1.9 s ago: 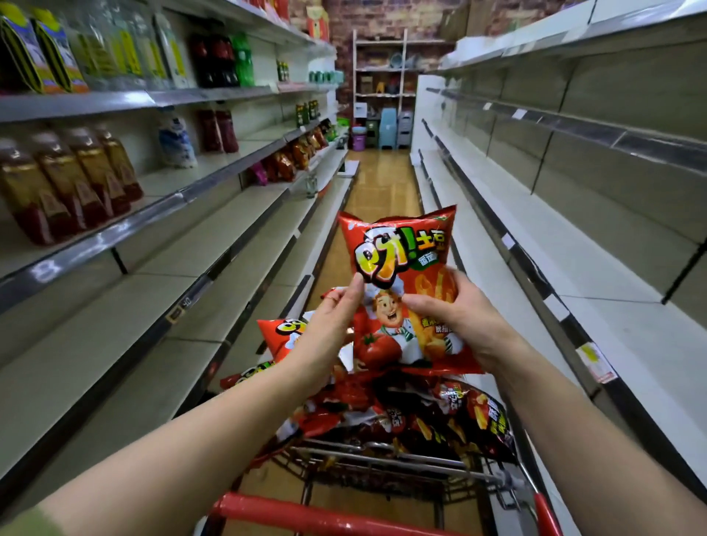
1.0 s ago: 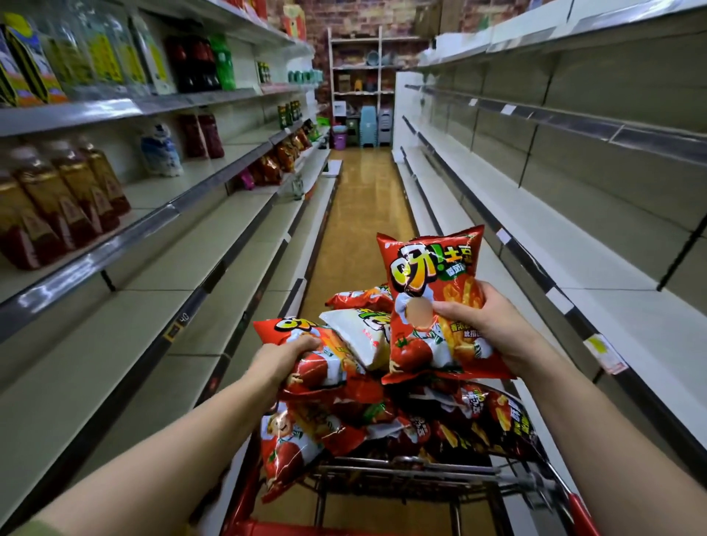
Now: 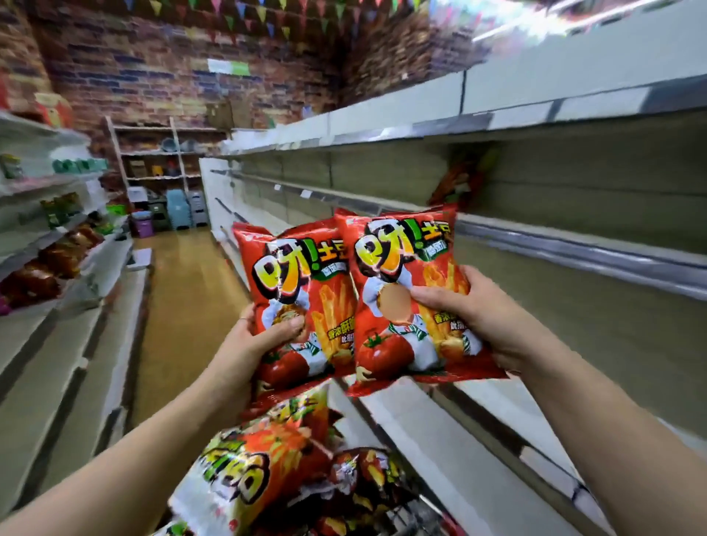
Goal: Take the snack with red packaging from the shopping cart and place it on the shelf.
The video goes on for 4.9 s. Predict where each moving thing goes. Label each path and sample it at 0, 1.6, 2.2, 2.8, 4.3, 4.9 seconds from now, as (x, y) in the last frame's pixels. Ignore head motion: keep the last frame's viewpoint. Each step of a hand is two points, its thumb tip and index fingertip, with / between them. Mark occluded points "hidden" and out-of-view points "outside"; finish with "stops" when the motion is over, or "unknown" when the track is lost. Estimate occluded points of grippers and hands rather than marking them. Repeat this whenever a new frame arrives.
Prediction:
red tomato snack bag: (411, 298) (696, 177) hidden hidden hidden hidden
red tomato snack bag: (304, 309) (605, 180) (676, 188) (664, 171) hidden hidden
shopping cart with red handle: (353, 508) (353, 508) (353, 508) (353, 508) (353, 508) (334, 535)
left hand: (323, 326)/(309, 295) (602, 174)/(605, 189) (661, 198)/(670, 191) (623, 194)/(603, 175) (328, 483)/(303, 452) outside
right hand: (417, 296)/(425, 274) (680, 189)/(666, 196) (676, 174)/outside (647, 173)/(684, 163) (340, 435)/(334, 395) outside

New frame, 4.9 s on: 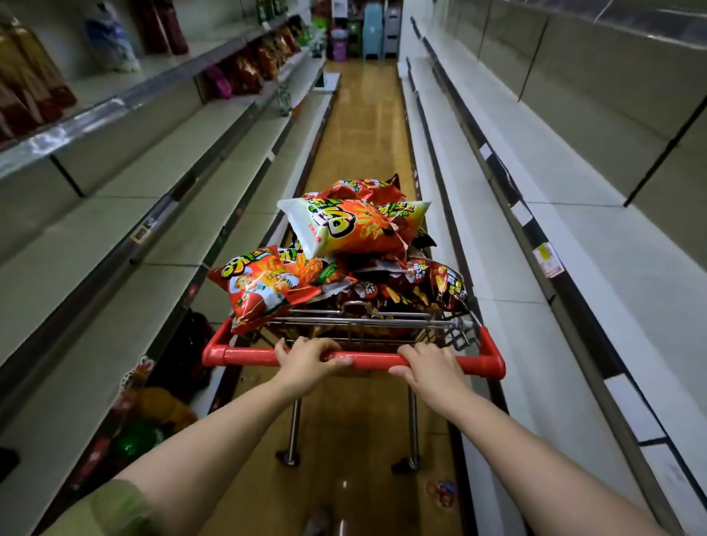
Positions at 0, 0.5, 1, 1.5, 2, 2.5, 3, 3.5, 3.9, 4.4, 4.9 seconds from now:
red tomato snack bag: (271, 282) (271, 282) (271, 282) (271, 282) (315, 167) (305, 150) (290, 8) (331, 26) (342, 55) (324, 51) outside
red tomato snack bag: (359, 191) (359, 191) (359, 191) (359, 191) (359, 191) (359, 191) (359, 191) (359, 191) (369, 119) (365, 59) (335, 50)
white and orange snack bag: (348, 227) (348, 227) (348, 227) (348, 227) (360, 122) (357, 142) (370, 170) stops
shopping cart with red handle: (353, 315) (362, 290) (371, 248) (380, 236) (376, 243) stops
left hand: (351, 353)/(341, 345) (356, 311)/(350, 308) (364, 250)/(357, 251) (358, 215)/(355, 216) (308, 184)/(278, 195) (306, 173)/(287, 182) (320, 88)/(311, 88) (338, 78)/(327, 79) (345, 91)/(330, 95) (327, 91)/(320, 93) (331, 85)/(336, 92)
right hand: (388, 362)/(395, 350) (391, 320)/(398, 312) (393, 261)/(398, 258) (395, 240)/(399, 237) (383, 130)/(380, 128) (359, 118)/(356, 114) (318, 77)/(338, 76) (391, 99)/(413, 110) (377, 153)/(378, 130) (382, 104)/(379, 80) (361, 79)/(351, 33)

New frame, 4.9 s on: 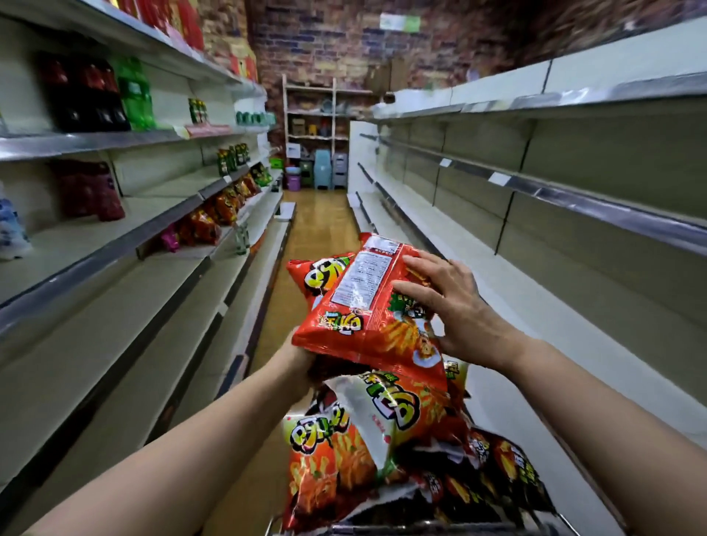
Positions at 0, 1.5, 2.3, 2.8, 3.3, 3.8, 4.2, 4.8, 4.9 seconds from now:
red tomato snack bag: (320, 279) hidden outside outside outside outside outside outside hidden

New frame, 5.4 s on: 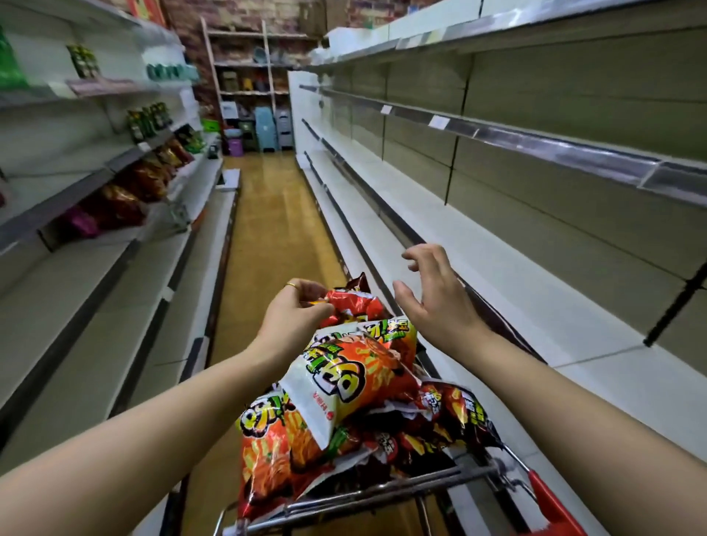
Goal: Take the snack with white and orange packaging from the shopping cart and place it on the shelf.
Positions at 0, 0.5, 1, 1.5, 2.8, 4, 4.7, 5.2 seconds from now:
red tomato snack bag: (308, 316) (308, 316) (308, 316) (317, 310) (320, 231) (578, 169) outside hidden
red tomato snack bag: (353, 305) (353, 305) (353, 305) (344, 303) (374, 202) outside hidden hidden
left hand: (329, 307)/(325, 296) (312, 296)/(309, 287) (314, 285)/(305, 272) (305, 319)/(299, 293) (314, 217)/(313, 221) (632, 129)/(601, 160) outside unknown
right hand: (393, 278)/(400, 256) (366, 277)/(368, 258) (337, 286)/(346, 263) (355, 321)/(355, 288) (390, 200)/(358, 211) outside unknown

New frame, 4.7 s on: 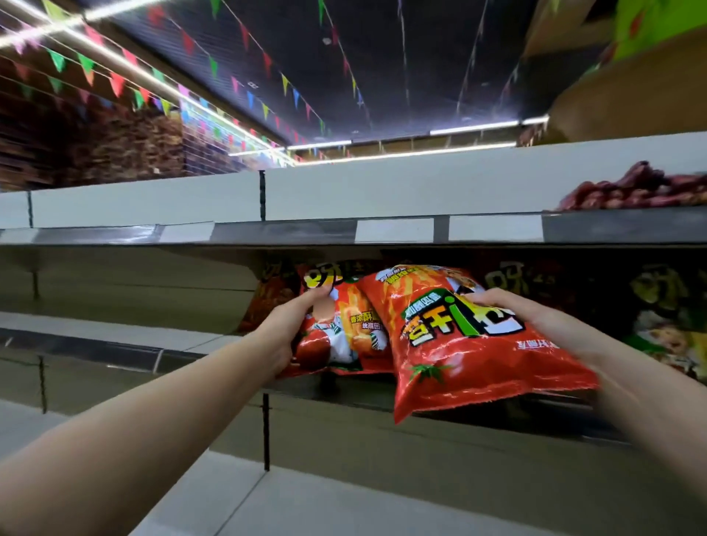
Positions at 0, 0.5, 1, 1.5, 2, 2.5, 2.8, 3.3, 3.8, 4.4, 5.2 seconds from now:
red tomato snack bag: (340, 320) (370, 297) (400, 273) (400, 273) (400, 273) hidden hidden hidden hidden hidden hidden
red tomato snack bag: (464, 337) (462, 351) (461, 364) (401, 345) (344, 319) (395, 303) (408, 309) (407, 306) (412, 304) (412, 304) hidden

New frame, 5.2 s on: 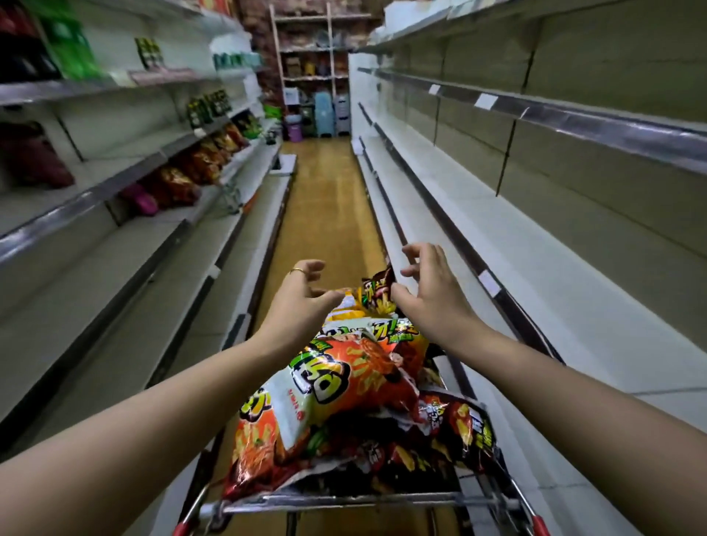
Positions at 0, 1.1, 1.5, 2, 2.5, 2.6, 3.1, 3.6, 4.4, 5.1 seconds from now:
white and orange snack bag: (337, 381) (327, 314) (353, 269) (325, 271) (283, 270) (271, 265) (288, 265) (311, 282) (307, 284) (359, 269)
white and orange snack bag: (403, 340) (403, 340) (403, 340) (403, 340) (403, 340) (403, 340) (403, 340) (377, 333) (401, 313) (510, 259)
left hand: (344, 289)/(327, 261) (272, 271)/(274, 285) (339, 271)/(327, 269) (358, 281)/(320, 277) (297, 270)/(264, 267) (287, 267)/(251, 266) (302, 269)/(279, 265) (320, 278)/(302, 279) (311, 275)/(294, 276) (363, 258)/(338, 257)
right hand: (392, 278)/(399, 247) (336, 351)/(332, 298) (342, 287)/(362, 260) (331, 321)/(362, 267) (374, 304)/(374, 297) (382, 304)/(381, 299) (403, 306)/(406, 300) (400, 332)/(431, 320) (401, 320)/(431, 308) (470, 259)/(476, 246)

